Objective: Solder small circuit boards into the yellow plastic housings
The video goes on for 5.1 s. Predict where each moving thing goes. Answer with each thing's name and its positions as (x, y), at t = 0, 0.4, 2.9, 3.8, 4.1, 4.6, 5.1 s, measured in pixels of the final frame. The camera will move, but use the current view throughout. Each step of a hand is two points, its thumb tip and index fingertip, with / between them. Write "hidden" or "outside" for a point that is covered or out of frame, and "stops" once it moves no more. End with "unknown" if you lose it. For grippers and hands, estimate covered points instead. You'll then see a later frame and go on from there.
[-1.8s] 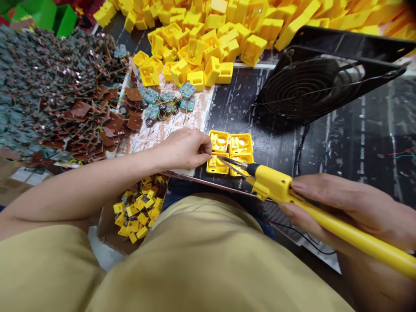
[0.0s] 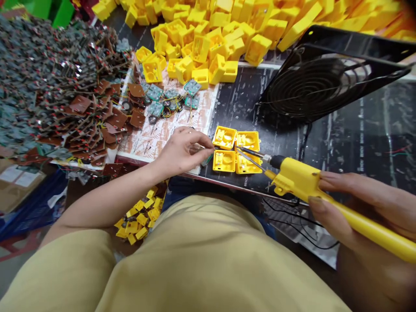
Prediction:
yellow soldering gun: (300, 180) (304, 185) hidden (256, 81) (246, 87) (324, 123) (313, 139)
small wired circuit board: hidden hidden (201, 158) (205, 145) (203, 148) (205, 157) (205, 157)
left hand: (212, 150)/(211, 150) (212, 161)/(215, 166) (172, 126)/(175, 128) (206, 113)/(205, 112) (200, 125)/(206, 125) (208, 140)/(213, 141) (211, 141)/(211, 142)
right hand: (299, 199)/(312, 177) (310, 198)/(322, 175) unknown

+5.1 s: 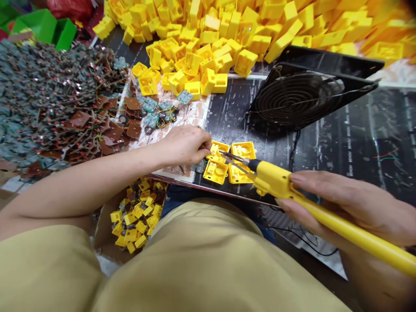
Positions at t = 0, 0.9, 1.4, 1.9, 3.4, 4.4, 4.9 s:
yellow soldering gun: (289, 153) (280, 172) (283, 165) (286, 159) (277, 165) (253, 168) (265, 154)
left hand: (204, 150)/(204, 151) (205, 150)/(204, 152) (207, 139)/(209, 134) (202, 138)/(207, 131) (206, 143)/(207, 143) stops

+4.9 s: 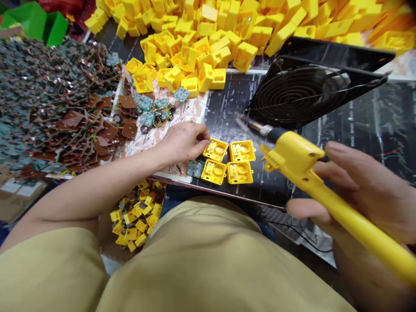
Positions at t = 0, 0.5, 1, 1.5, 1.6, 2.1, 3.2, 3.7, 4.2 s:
yellow soldering gun: (263, 154) (278, 137) (258, 135) (253, 135) (268, 139) (234, 137) (241, 148) (254, 172) (271, 201)
yellow plastic housing: (214, 172) (214, 172) (149, 206) hidden hidden hidden hidden hidden hidden
yellow plastic housing: (216, 150) (216, 150) (157, 184) hidden hidden hidden hidden hidden hidden
yellow plastic housing: (240, 172) (240, 172) (240, 172) (240, 172) (240, 172) (222, 173) (211, 170) stops
yellow plastic housing: (242, 151) (242, 151) (236, 151) (224, 149) (225, 148) (222, 154) (221, 146) stops
small wired circuit board: (181, 94) (181, 94) (181, 94) (182, 92) (183, 81) hidden (162, 158) (174, 165) (191, 161)
left hand: (205, 142)/(205, 141) (207, 165)/(219, 125) (147, 218)/(175, 179) (187, 101)/(181, 101) (188, 92)/(184, 94) (183, 147)/(182, 152) (172, 155)/(170, 140) (186, 159)/(190, 160) (203, 162)/(203, 163)

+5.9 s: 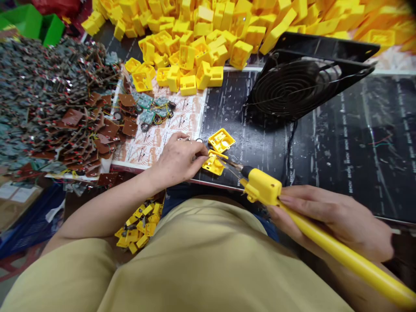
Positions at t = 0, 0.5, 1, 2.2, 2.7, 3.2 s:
yellow soldering gun: (264, 188) (270, 186) (260, 185) (281, 191) (260, 198) (278, 192)
left hand: (205, 157)/(205, 158) (205, 157)/(204, 157) (205, 156)/(204, 158) (202, 167)/(202, 170) stops
right hand: (271, 203)/(275, 203) (274, 202)/(276, 202) (264, 199)/(275, 202) (284, 208)/(290, 195) (267, 218)/(272, 219) (292, 211)/(300, 208)

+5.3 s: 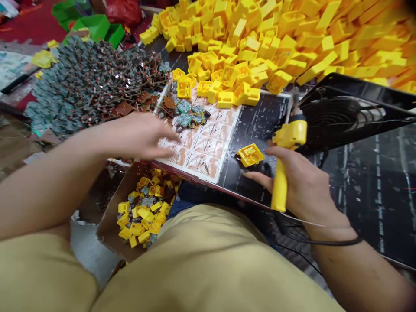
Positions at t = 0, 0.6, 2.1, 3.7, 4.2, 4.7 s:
yellow soldering gun: (288, 140) (291, 150) (291, 137) (303, 212) (292, 210) (308, 212)
yellow plastic housing: (250, 155) (257, 168) (267, 166) (255, 171) stops
small wired circuit board: hidden (222, 86) (250, 153) (226, 174) stops
right hand: (248, 172)/(265, 151) (260, 178)/(266, 163) (249, 170)/(266, 154) (314, 232)/(319, 232) (298, 241)/(301, 240) (311, 235)/(322, 234)

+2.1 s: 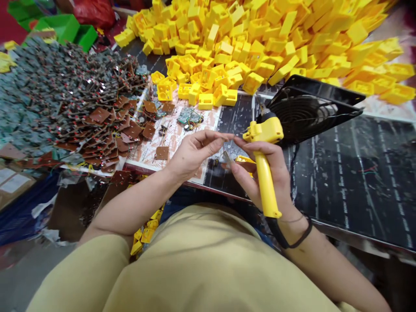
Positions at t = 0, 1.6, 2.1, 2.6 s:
yellow soldering gun: (263, 135) (281, 204) (271, 203) (284, 203)
yellow plastic housing: (246, 164) (238, 169) stops
small wired circuit board: (229, 153) (212, 174) stops
left hand: (230, 143)/(229, 143) (221, 168)/(223, 171) stops
right hand: (230, 169)/(244, 153) (291, 221)/(295, 221) (278, 232)/(280, 230) (288, 224)/(297, 222)

